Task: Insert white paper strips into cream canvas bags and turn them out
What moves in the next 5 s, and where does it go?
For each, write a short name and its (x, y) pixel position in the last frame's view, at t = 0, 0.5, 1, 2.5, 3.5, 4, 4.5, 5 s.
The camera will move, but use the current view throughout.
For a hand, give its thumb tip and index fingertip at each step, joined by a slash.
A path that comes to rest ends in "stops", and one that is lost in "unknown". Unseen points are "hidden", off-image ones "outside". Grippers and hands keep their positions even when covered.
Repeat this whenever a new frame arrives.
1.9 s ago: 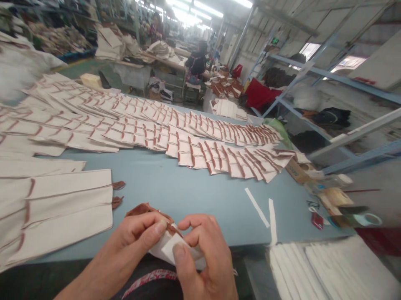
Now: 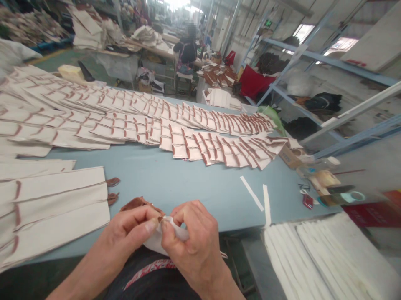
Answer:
cream canvas bag with brown trim: (157, 233) (155, 222) (153, 238) (141, 254) (148, 247) (147, 249) (144, 259) (161, 222)
white paper strip: (177, 231) (177, 227) (161, 230) (127, 292) (121, 265) (118, 268) (145, 247) (171, 240)
left hand: (159, 219)/(158, 235) (156, 227)/(158, 231) (154, 219)/(156, 232) (125, 261)/(107, 272) (130, 235)/(110, 242) (126, 223)/(121, 242) (146, 211)/(140, 229) (169, 207)/(165, 222)
right hand: (172, 217)/(175, 235) (163, 221)/(172, 228) (159, 219)/(170, 230) (142, 245)/(134, 244) (147, 218)/(142, 237) (148, 213)/(149, 232) (165, 204)/(160, 215) (170, 213)/(177, 209)

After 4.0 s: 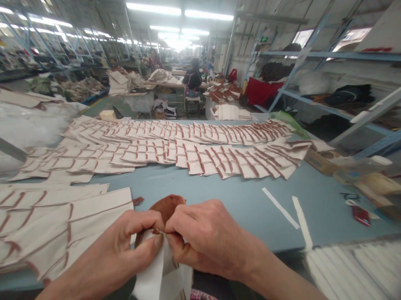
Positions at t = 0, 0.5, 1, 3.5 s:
cream canvas bag with brown trim: (172, 258) (170, 268) (183, 234) (199, 262)
white paper strip: (150, 273) (171, 256) (193, 252) outside
left hand: (154, 235)/(151, 253) (169, 224)/(165, 241) (188, 219)/(186, 235) (193, 250)/(175, 271)
right hand: (171, 223)/(173, 241) (184, 216)/(182, 227) (190, 226)/(196, 222) (204, 281)/outside

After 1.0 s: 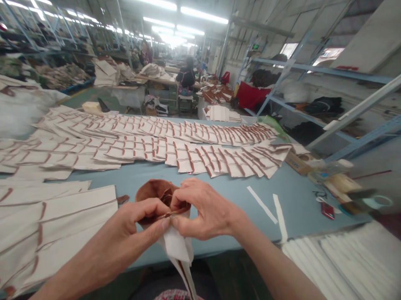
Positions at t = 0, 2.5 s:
cream canvas bag with brown trim: (167, 229) (181, 255)
white paper strip: (176, 246) (174, 299)
left hand: (173, 214)/(170, 230) (176, 244)/(158, 266)
right hand: (174, 221)/(181, 217) (185, 272)/outside

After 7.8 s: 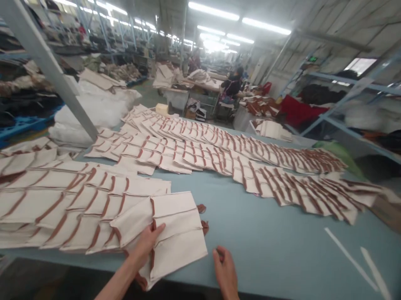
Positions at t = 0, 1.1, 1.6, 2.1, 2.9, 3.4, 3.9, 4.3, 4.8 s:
cream canvas bag with brown trim: (178, 232) outside outside outside outside outside outside outside outside
cream canvas bag with brown trim: (133, 225) (154, 230) (154, 213) (150, 206) stops
left hand: (167, 221)/(166, 222) (144, 242)/(144, 250) (145, 203)/(140, 205) (155, 230)/(157, 221) (235, 293)/(235, 277) unknown
right hand: (216, 246)/(217, 249) outside unknown

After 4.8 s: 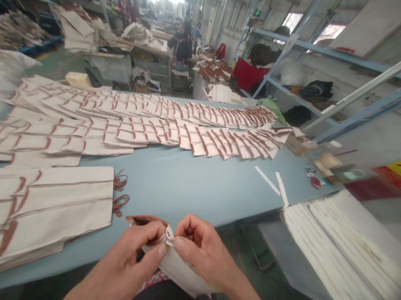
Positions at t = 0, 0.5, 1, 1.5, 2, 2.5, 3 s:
cream canvas bag with brown trim: (175, 260) (192, 249) (194, 243) (185, 237) (192, 233) (202, 231) (194, 229)
left hand: (168, 239)/(157, 262) (184, 235)/(179, 251) (191, 227)/(183, 246) (183, 221)/(179, 240) (193, 214)/(184, 232) (207, 210)/(201, 229) (200, 202)/(192, 229)
right hand: (167, 240)/(179, 243) (182, 230)/(194, 237) (190, 226)/(196, 233) (188, 229)/(191, 234) (191, 220)/(195, 224) (205, 222)/(210, 225) (201, 228)/(197, 230)

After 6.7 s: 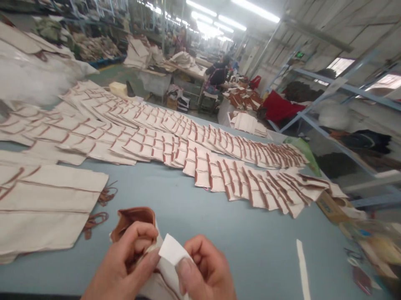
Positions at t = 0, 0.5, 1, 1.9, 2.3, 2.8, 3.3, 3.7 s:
cream canvas bag with brown trim: (150, 262) (169, 280) (190, 299) (171, 290) (171, 286) (168, 295) outside (167, 298)
white paper strip: (174, 253) (202, 271) (207, 265) outside (193, 280) (190, 283) (191, 294) outside
right hand: (173, 265)/(178, 271) (202, 244)/(186, 283) (196, 258)/(193, 272) (201, 296)/outside (194, 272)/(197, 291) (193, 271)/(196, 295) (194, 277)/outside (193, 283)/outside

